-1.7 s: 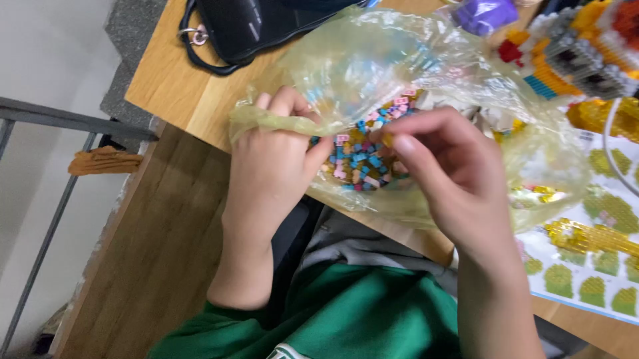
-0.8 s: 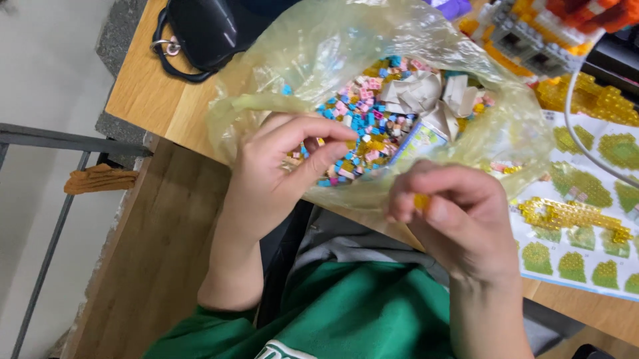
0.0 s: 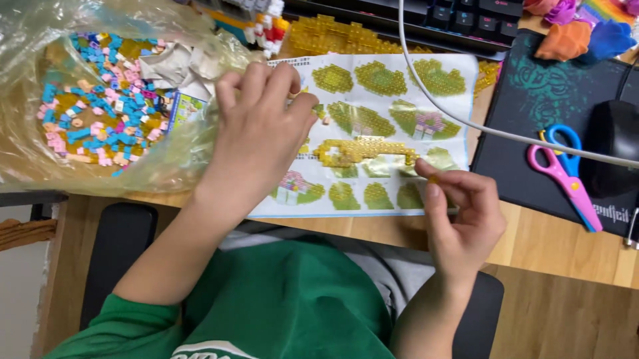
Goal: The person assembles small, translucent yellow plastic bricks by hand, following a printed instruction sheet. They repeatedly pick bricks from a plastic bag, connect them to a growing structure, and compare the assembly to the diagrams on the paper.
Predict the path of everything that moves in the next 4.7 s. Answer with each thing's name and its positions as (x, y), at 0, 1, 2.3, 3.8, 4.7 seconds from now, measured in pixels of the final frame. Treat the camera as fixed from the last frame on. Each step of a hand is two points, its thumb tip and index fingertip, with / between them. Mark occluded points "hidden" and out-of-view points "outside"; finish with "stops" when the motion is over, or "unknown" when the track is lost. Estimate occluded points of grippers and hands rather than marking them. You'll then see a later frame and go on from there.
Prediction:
small translucent yellow brick: (432, 179) hidden (386, 162) (381, 164) (375, 153)
left hand: (310, 119)/(304, 108) (364, 164)/(368, 133) (371, 159)/(380, 146) (376, 163)/(374, 158) (362, 155)/(367, 141)
right hand: (435, 184)/(443, 182) (387, 181)/(386, 169) (390, 165)/(394, 155) (385, 167)/(390, 156) (384, 155)/(384, 147)

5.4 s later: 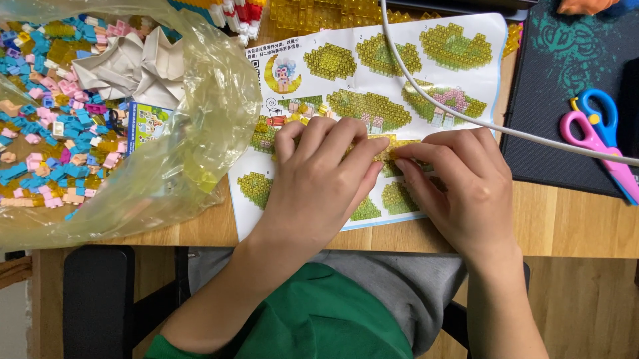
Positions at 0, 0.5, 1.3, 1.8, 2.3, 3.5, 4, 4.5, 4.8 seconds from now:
small translucent yellow brick: (390, 156) hidden hidden hidden hidden (405, 158) (396, 155) hidden hidden
left hand: (374, 158)/(382, 145) (374, 157)/(383, 146) (374, 159)/(382, 146) (373, 157)/(382, 148) (375, 157)/(383, 145) (378, 156)/(381, 131) stops

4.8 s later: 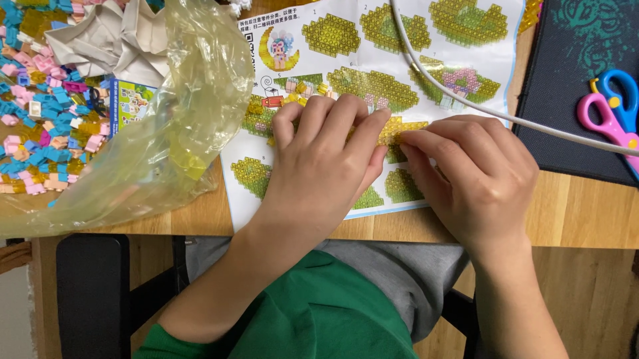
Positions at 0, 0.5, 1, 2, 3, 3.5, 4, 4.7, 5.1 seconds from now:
long translucent yellow brick assembly: (389, 131) (391, 130) (391, 142) outside outside outside outside outside outside
small translucent yellow brick: hidden hidden (426, 161) hidden (443, 15) (443, 18) (438, 25) (435, 27) hidden
left hand: (378, 142)/(382, 114) (379, 141)/(384, 116) (385, 156)/(391, 130) outside outside outside outside outside (423, 3)/outside
right hand: (409, 136)/(408, 133) (406, 138)/(409, 137) (437, 158)/(439, 163) outside (459, 20)/(445, 6) (458, 23)/(446, 12) (453, 30)/(445, 21) (451, 29)/(443, 22) (444, 31)/(434, 31)

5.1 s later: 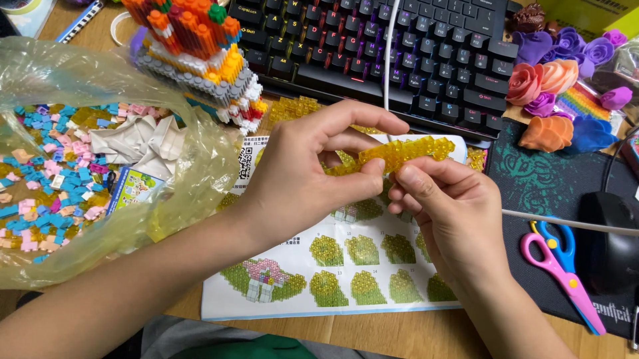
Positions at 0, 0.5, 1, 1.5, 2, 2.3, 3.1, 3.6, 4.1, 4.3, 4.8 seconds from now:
long translucent yellow brick assembly: (386, 155) (387, 156) (380, 158) (378, 158) (373, 155) (372, 155) (373, 208) (376, 250) (359, 242) (362, 242) (350, 236)
left hand: (380, 168)/(399, 132) (381, 169)/(396, 141) (376, 159)/(395, 128) (377, 159)/(390, 133) (387, 172)/(390, 138) (382, 171)/(384, 134) (370, 230)/(393, 205) (359, 256)/(376, 229) (355, 282)/(356, 252) (361, 287)/(376, 248) (367, 283)/(364, 251)
right hand: (406, 172)/(400, 169) (403, 169)/(406, 169) (441, 149)/(416, 159) (432, 144)/(413, 164) (425, 150)/(404, 164) (422, 155)/(396, 164) (423, 171)/(400, 182) (418, 184)/(403, 186) (412, 192)/(404, 186) (410, 200)/(399, 183) (396, 240)/(367, 217)

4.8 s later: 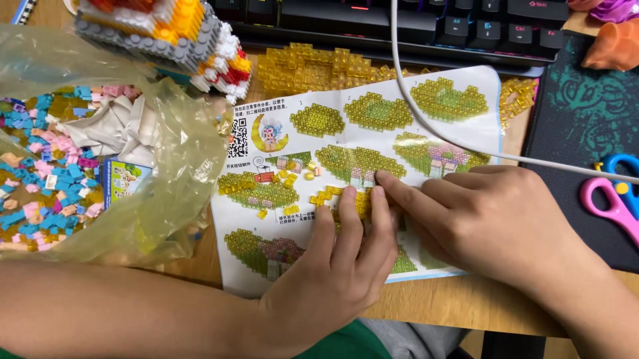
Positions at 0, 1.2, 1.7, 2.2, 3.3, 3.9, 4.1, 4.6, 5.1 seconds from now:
left hand: (387, 250)/(381, 215) (389, 255)/(392, 213) (382, 245)/(394, 208) (379, 244)/(395, 210) (371, 265)/(378, 217) (375, 262)/(380, 215) (374, 261)/(380, 214) (377, 280)/(373, 224) (368, 300)/(369, 243)
right hand: (418, 198)/(381, 176) (412, 206)/(389, 180) (419, 203)/(392, 180) (421, 199)/(394, 179) (417, 217)/(381, 179) (412, 216)/(382, 176) (409, 214)/(382, 178) (413, 206)/(389, 171) (416, 211)/(388, 171)

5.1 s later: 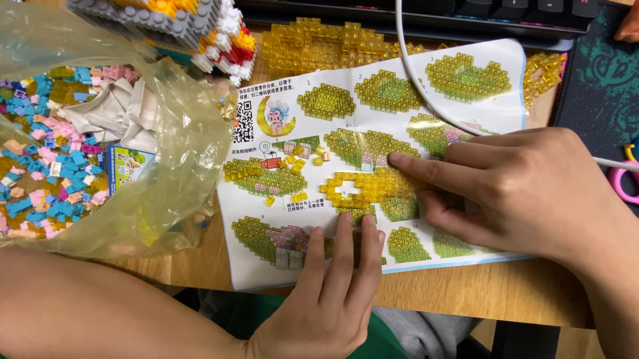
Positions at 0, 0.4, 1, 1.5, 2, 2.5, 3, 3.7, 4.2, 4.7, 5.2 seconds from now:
left hand: (379, 291)/(379, 232) (385, 289)/(376, 231) (383, 287)/(373, 226) (386, 268)/(378, 231) (385, 255)/(372, 232) (385, 258)/(374, 234) (381, 264)/(376, 234) (390, 265)/(380, 232) (398, 269)/(376, 234) (365, 268)/(375, 236) (364, 267)/(374, 233)
right hand: (429, 199)/(400, 157) (429, 200)/(401, 164) (428, 200)/(396, 164) (419, 203)/(384, 167) (420, 210)/(383, 164) (414, 218)/(368, 166) (404, 227)/(373, 165) (449, 117)/(481, 48) (431, 116)/(492, 35) (462, 117)/(502, 36) (520, 79)/(548, 36)

